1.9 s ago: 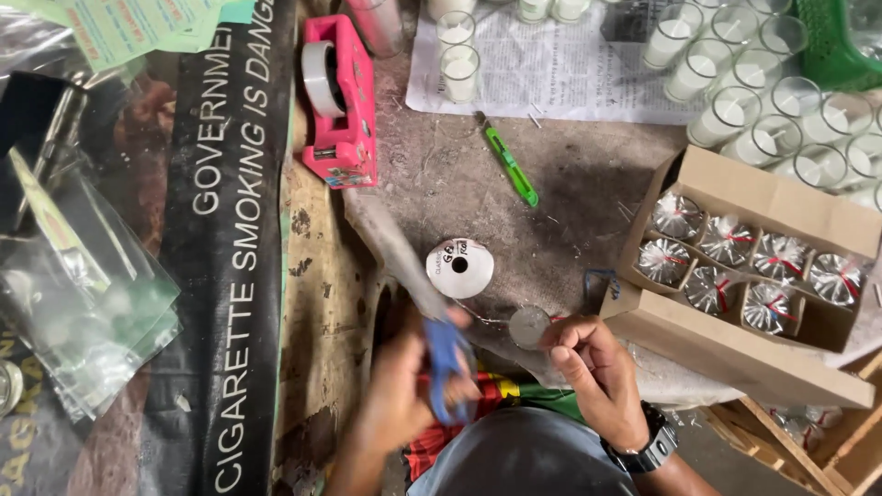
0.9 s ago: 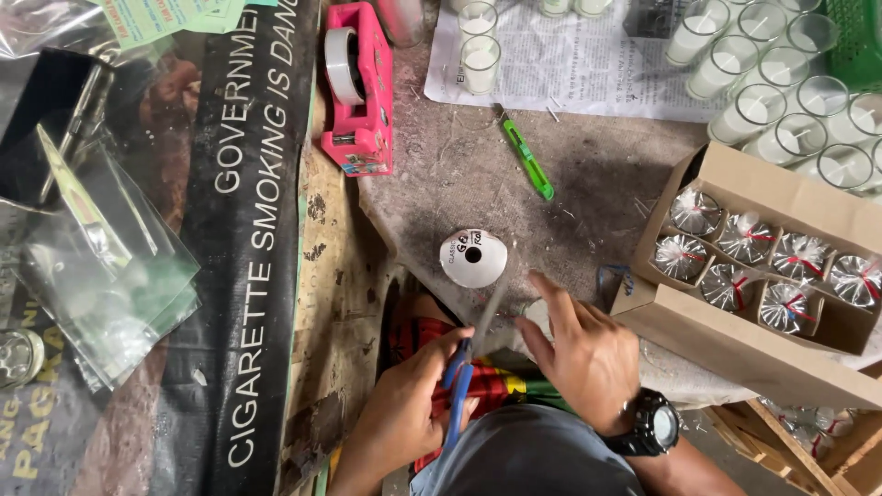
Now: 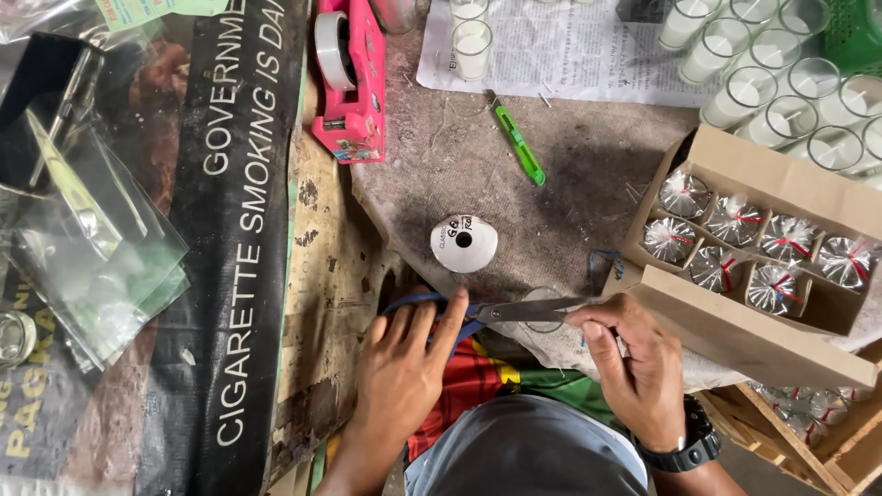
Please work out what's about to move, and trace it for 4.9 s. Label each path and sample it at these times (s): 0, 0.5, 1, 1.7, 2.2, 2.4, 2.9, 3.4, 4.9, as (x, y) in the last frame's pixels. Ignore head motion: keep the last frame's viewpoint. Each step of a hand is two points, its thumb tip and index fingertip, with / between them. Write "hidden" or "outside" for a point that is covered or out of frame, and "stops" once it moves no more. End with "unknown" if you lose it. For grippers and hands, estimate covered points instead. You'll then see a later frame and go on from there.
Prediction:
blue-handled scissors: (482, 313) (386, 235) (402, 211) stops
white spool of red ribbon: (463, 242) (463, 242) (463, 242) (452, 179) (455, 201) (460, 207) (460, 207) (464, 231) (462, 240)
cellophane-wrapped glass candle: (543, 309) (543, 309) (547, 282) (541, 275) (539, 277) (529, 283) (522, 294) (522, 294) (533, 302)
left hand: (430, 333)/(456, 292) (381, 280)/(365, 248) (487, 299)/(485, 304) (478, 275)/(484, 270) (486, 265)/(488, 271) (493, 244)/(491, 250) (506, 264)/(502, 265) (516, 298)/(513, 300) (528, 308)/(518, 309)
right hand: (593, 326)/(574, 324) (532, 343)/(565, 277) (538, 315)/(568, 257) (539, 305)/(560, 250) (539, 306)/(565, 248) (517, 303)/(532, 262) (544, 273)/(538, 274) (539, 311)/(540, 309) (547, 294)/(538, 279)

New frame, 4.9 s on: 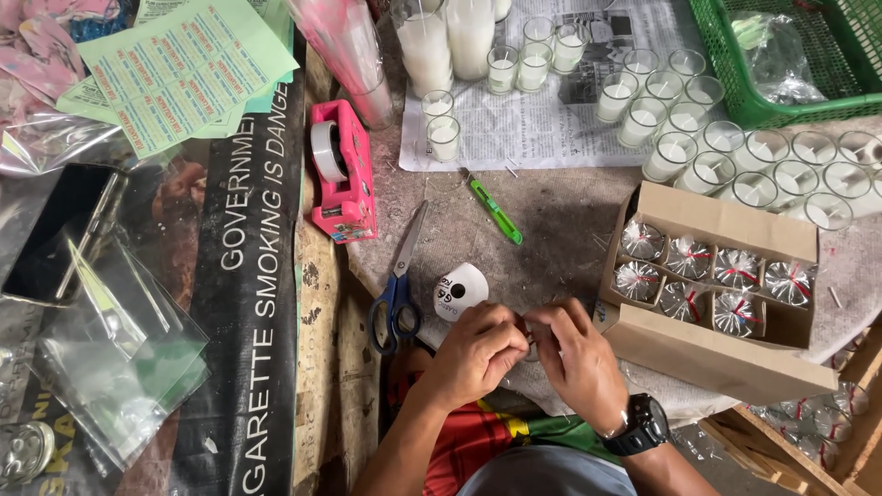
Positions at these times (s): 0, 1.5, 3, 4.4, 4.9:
white spool of red ribbon: (459, 292) (525, 267) (454, 231) stops
left hand: (526, 348)/(518, 350) (508, 324)/(535, 306) (487, 320)/(487, 306) (520, 336)/(517, 340) (523, 339)/(518, 341)
right hand: (541, 333)/(531, 320) (533, 336)/(534, 328) (539, 341)/(536, 336) stops

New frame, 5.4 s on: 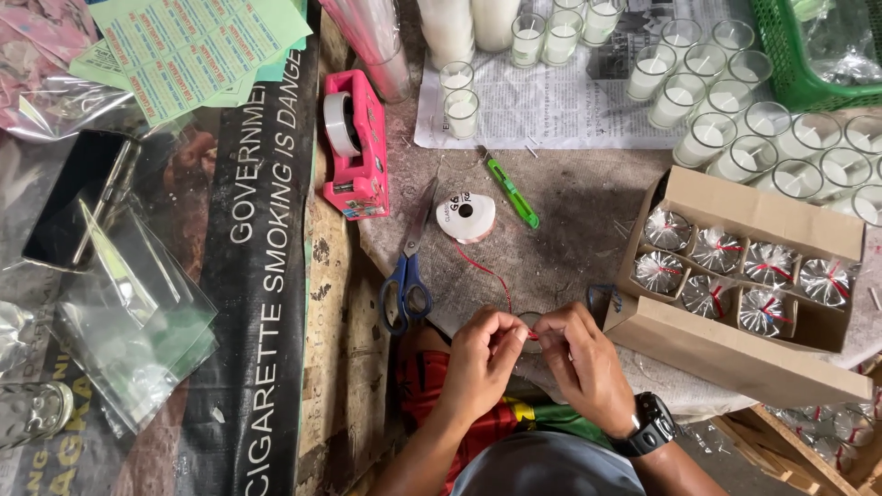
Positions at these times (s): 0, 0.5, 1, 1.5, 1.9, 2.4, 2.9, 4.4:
cellophane-wrapped glass candle: (532, 331) (530, 331) (528, 335) (521, 331) (523, 327) (527, 331) (521, 330) (503, 334)
left hand: (522, 330)/(522, 336) (525, 334)/(517, 341) (519, 364)/(507, 373) (508, 352)/(500, 345) (520, 336)/(516, 342) (513, 329)/(510, 334) (507, 330)/(508, 331) (520, 377)/(507, 388)
right hand: (547, 338)/(542, 334) (549, 335)/(544, 337) (547, 324)/(545, 316) (541, 341)/(531, 318) (540, 340)/(532, 314) (521, 347)/(521, 325) (523, 337)/(521, 329) (515, 317)/(512, 322)

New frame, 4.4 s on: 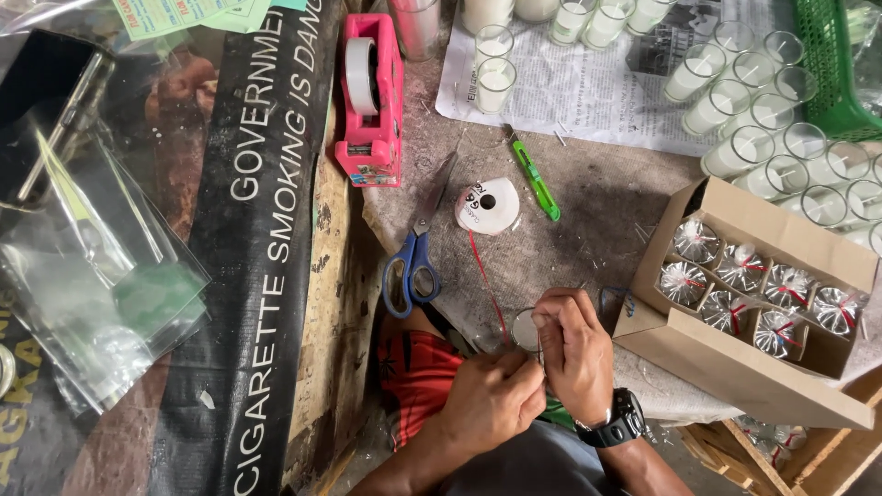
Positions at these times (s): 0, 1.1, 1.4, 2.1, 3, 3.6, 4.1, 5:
blue-handled scissors: (418, 233) (423, 232) (442, 299) (503, 395) (537, 371) (470, 309) (484, 291) (417, 237)
white spool of red ribbon: (487, 205) (487, 205) (487, 205) (487, 205) (487, 205) (487, 205) (487, 205) (458, 199)
cellophane-wrapped glass candle: (529, 329) (546, 311) (550, 301) (552, 296) (552, 296) (550, 297) (559, 296) outside
left hand: (540, 375)/(525, 385) (427, 278)/(410, 237) (446, 352)/(437, 306) (506, 459)/(503, 414) (537, 424)/(512, 396) (436, 353)/(448, 286) (448, 333)/(463, 272) (423, 283)/(403, 248)
right hand: (544, 313)/(539, 318) (535, 334)/(565, 277) (532, 336)/(566, 281) (584, 317)/(577, 317) (592, 317)/(585, 320) (558, 300)/(552, 283) (567, 293)/(554, 285) outside

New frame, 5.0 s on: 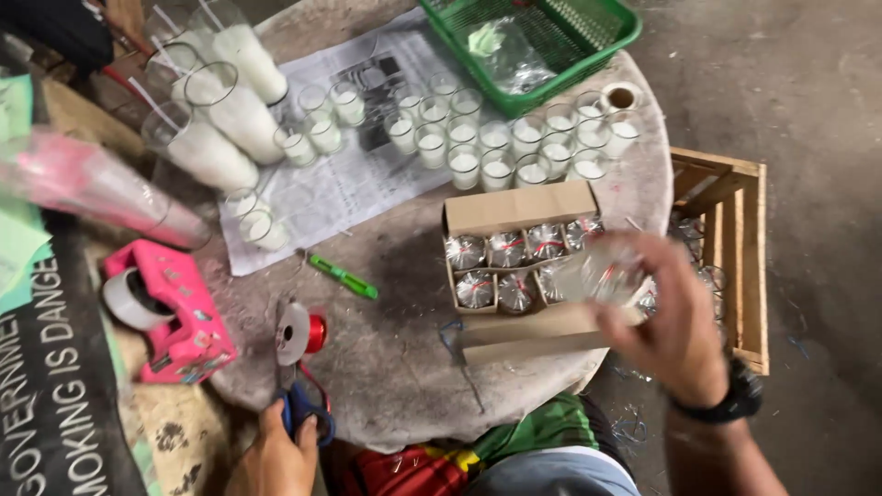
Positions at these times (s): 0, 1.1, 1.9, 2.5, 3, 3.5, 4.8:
blue-handled scissors: (287, 386) (297, 344) stops
white spool of red ribbon: (299, 333) (330, 325) stops
cellophane-wrapped glass candle: (590, 276) (620, 258) (608, 258) hidden hidden hidden hidden
left hand: (313, 422)/(281, 403) (318, 358)/(284, 347) (511, 321)/(500, 248) (519, 315)/(502, 267) (524, 298)/(497, 242) (520, 317)/(514, 259) (525, 175)/(509, 207)
right hand: (584, 306)/(606, 255) (621, 280)/(618, 252) (583, 319)/(563, 255) (562, 299)/(561, 251) (561, 292)/(551, 257) (567, 286)/(538, 266) (560, 301)/(540, 229)

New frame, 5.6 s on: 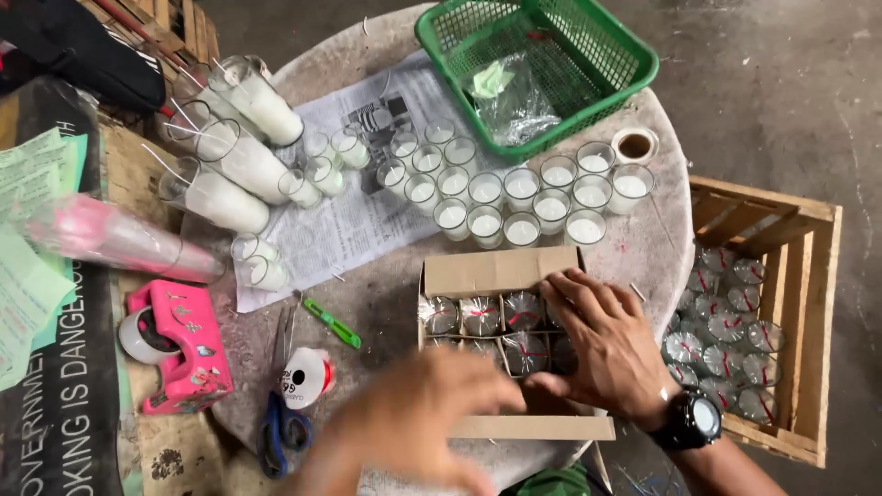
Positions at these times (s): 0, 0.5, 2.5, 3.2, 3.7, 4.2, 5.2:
cardboard box with dividers: (506, 342) (504, 336) (465, 330) outside outside outside outside
left hand: (489, 467)/(514, 398) (467, 352)/(469, 313) (441, 363)/(412, 311) outside outside outside outside
right hand: (525, 383)/(542, 283) (555, 357)/(539, 302) unknown

